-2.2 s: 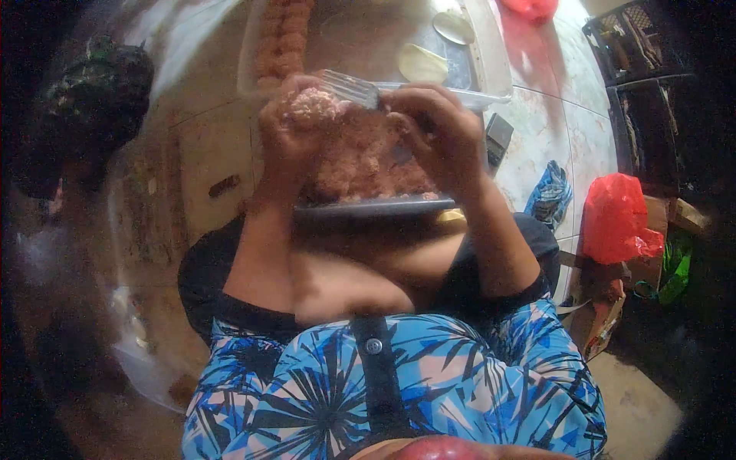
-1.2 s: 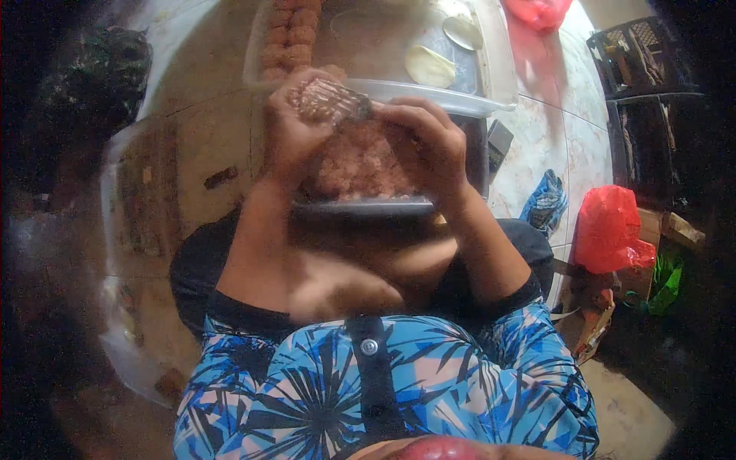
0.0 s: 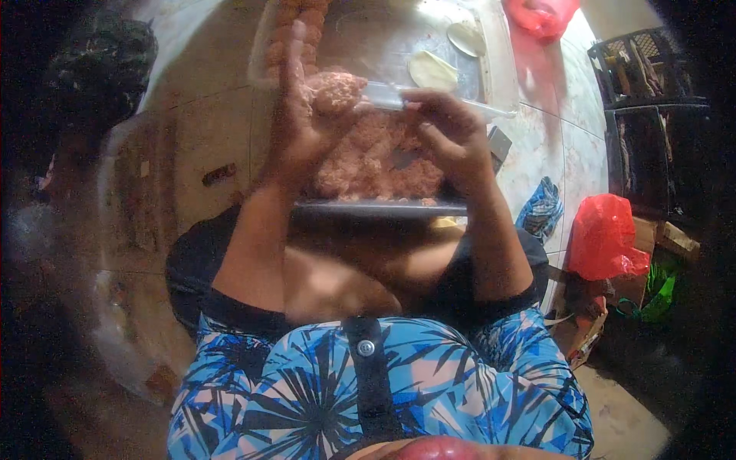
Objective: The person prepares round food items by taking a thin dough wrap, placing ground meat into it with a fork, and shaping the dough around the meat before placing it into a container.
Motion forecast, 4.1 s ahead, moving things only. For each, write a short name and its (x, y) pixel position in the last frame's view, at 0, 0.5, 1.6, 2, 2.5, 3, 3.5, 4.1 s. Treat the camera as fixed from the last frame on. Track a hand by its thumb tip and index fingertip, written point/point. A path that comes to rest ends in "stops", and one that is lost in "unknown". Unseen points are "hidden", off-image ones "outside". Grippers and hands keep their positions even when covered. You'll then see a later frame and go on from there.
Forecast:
metal fork: (385, 98) (365, 115) (411, 145) (427, 156) stops
dough wrap with meat filling: (333, 92) (336, 100) (346, 70) (353, 61) (345, 62) stops
dough wrap with meat filling: (432, 71) (432, 71) (432, 71) (432, 71) (432, 71) (432, 71) (432, 71) (407, 90)
left hand: (373, 104)/(334, 44) (368, 123)/(353, 100) (376, 99)/(304, 25) (187, 50)/(179, 43) (218, 46)/(200, 36) (232, 47)/(212, 33) (327, 75)/(319, 62) (402, 115)/(386, 72)
right hand: (413, 123)/(406, 98) (400, 132)/(395, 116) (362, 91)/(375, 27) (368, 73)/(352, 26) (358, 68)/(347, 26) (370, 84)/(359, 45) (455, 67)/(451, 57) (417, 97)/(420, 64)

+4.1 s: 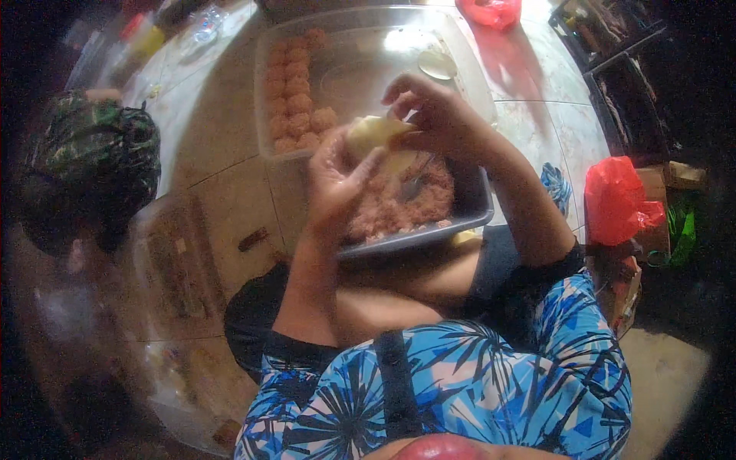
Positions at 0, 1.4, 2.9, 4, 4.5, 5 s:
metal fork: (414, 185) (418, 187) hidden (386, 163) (382, 152) (378, 158)
dough wrap with meat filling: (375, 136) (316, 134) (279, 148) (363, 163) (361, 165) (355, 165)
left hand: (386, 152)/(363, 117) (314, 126)/(309, 110) (264, 131)/(260, 115) (317, 143)/(362, 122) (317, 144)/(359, 126) (299, 144)/(350, 127)
right hand: (396, 131)/(390, 101) (433, 181)/(421, 170) (418, 191)/(418, 183) (400, 164)/(402, 151) (402, 154)/(404, 146) (402, 160)/(405, 152)

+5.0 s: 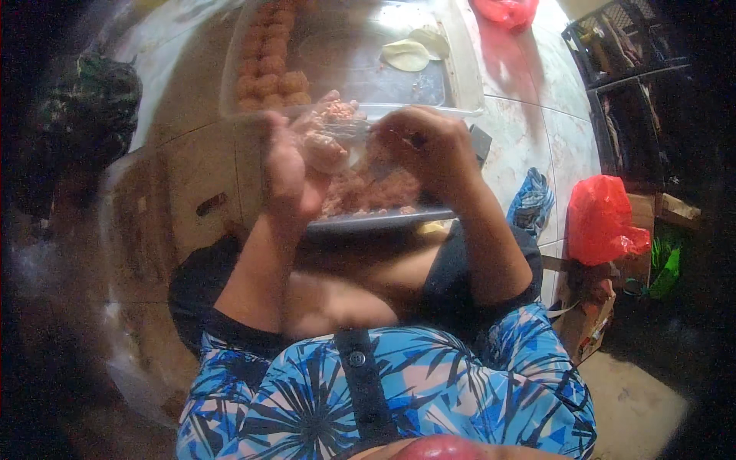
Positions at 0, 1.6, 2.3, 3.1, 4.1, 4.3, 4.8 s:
metal fork: (357, 130) (383, 126) (399, 111) (405, 106) (352, 111) (364, 121) hidden
dough wrap with meat filling: (331, 136) (336, 140) (373, 170) (352, 114) (323, 115) (329, 113) (319, 124)
left hand: (278, 108)/(334, 99) (342, 126)/(355, 110) (336, 107)/(379, 116) (388, 130)/(386, 85) (372, 126)/(296, 80) (375, 131)/(297, 78) (377, 133)/(304, 58)
right hand: (382, 136)/(387, 130) (406, 130)/(407, 121) (399, 139)/(388, 139) (398, 128)/(378, 120) (356, 140)/(344, 133) (360, 139)/(345, 121) (359, 150)/(354, 148)

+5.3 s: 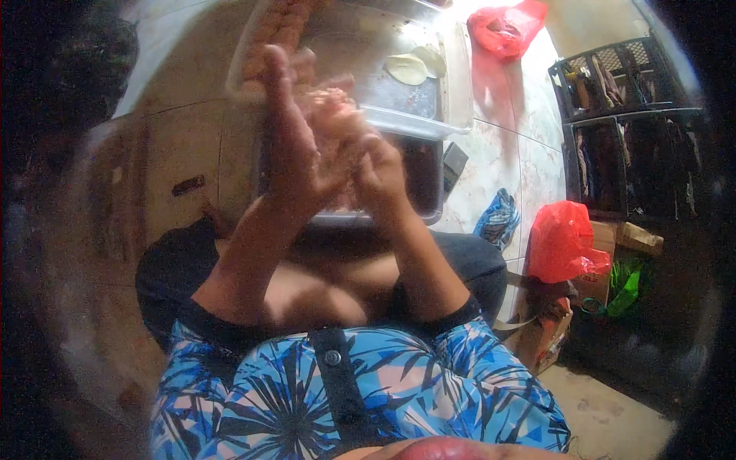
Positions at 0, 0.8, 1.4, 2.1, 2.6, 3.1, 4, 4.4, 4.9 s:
metal fork: hidden hidden (383, 118) (343, 135) (335, 132) (355, 124) (336, 135) (370, 122) (350, 125)
dough wrap with meat filling: (332, 113) (310, 121) (307, 120) (317, 129) (320, 125) (320, 124) (319, 128) (318, 127) (321, 115)
left hand: (384, 143)/(286, 47) (363, 137)/(298, 57) (348, 133)/(335, 109) (346, 129)/(326, 103) (344, 127)/(323, 90) (350, 136)/(334, 123) (351, 144)/(345, 120) (354, 134)/(336, 116) (344, 123)/(319, 69)
right hand: (352, 142)/(344, 127) (328, 158)/(331, 151) (386, 131)/(392, 115) (365, 146)/(366, 135) (351, 148)/(354, 132) (373, 138)/(378, 127) (363, 149)/(367, 131) (384, 135)/(389, 124) (368, 137)/(368, 130)

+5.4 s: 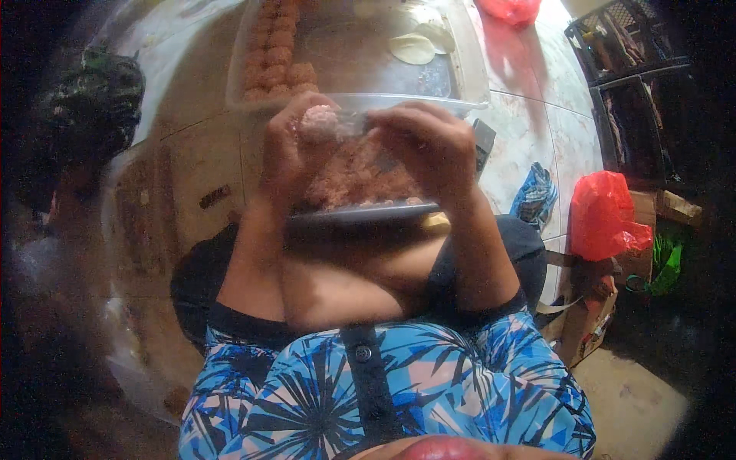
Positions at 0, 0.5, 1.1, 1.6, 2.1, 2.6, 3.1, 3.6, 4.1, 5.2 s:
metal fork: (351, 123) (396, 133) (404, 161) (404, 161) (404, 161) (404, 161) (392, 149) (383, 139) hidden (366, 89)
dough wrap with meat filling: (320, 122) (304, 120) (338, 51) (304, 55) (297, 36) stops
thin round dough wrap: (411, 48) (411, 48) (411, 48) (411, 48) (411, 48) (410, 39) (343, 113) (262, 52) (268, 52) (315, 85)
left hand: (347, 133)/(335, 115) (362, 138)/(327, 74) (75, 258)/(107, 177) unknown
right hand: (377, 131)/(379, 114) (416, 139)/(414, 112) (342, 48)/(343, 9) (328, 61)/(312, 20) (418, 45)/(406, 26) (420, 47)/(425, 43) (403, 135)/(399, 125) (412, 136)/(409, 127) (374, 164)/(374, 157) (395, 97)/(393, 89)

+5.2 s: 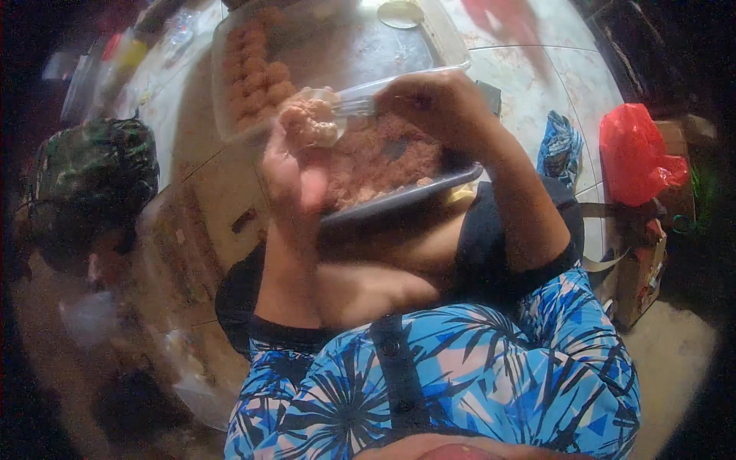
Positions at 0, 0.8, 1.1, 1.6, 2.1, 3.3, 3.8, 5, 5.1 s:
metal fork: (362, 105) (364, 94) (370, 115) (370, 130) (370, 144) (370, 99) (356, 115) stops
thin round dough wrap: (314, 117) (309, 120) (315, 123) (272, 111) (285, 118) (311, 120) (315, 122) (323, 117) (323, 118)
left hand: (275, 113)/(308, 94) (251, 116)/(305, 92) (234, 119)/(310, 93) (199, 124)/(256, 87) (216, 124)/(268, 91) (252, 116)/(313, 92) (231, 121)/(304, 90) (306, 113)/(324, 89) (333, 117)/(332, 92)
right hand: (390, 105)/(386, 97) (391, 105)/(386, 96) (401, 114)/(395, 104) (413, 124)/(412, 124) (393, 146)/(387, 139) (397, 111)/(392, 101) (386, 113)/(382, 103) (384, 119)/(377, 106) (379, 117)/(373, 105)

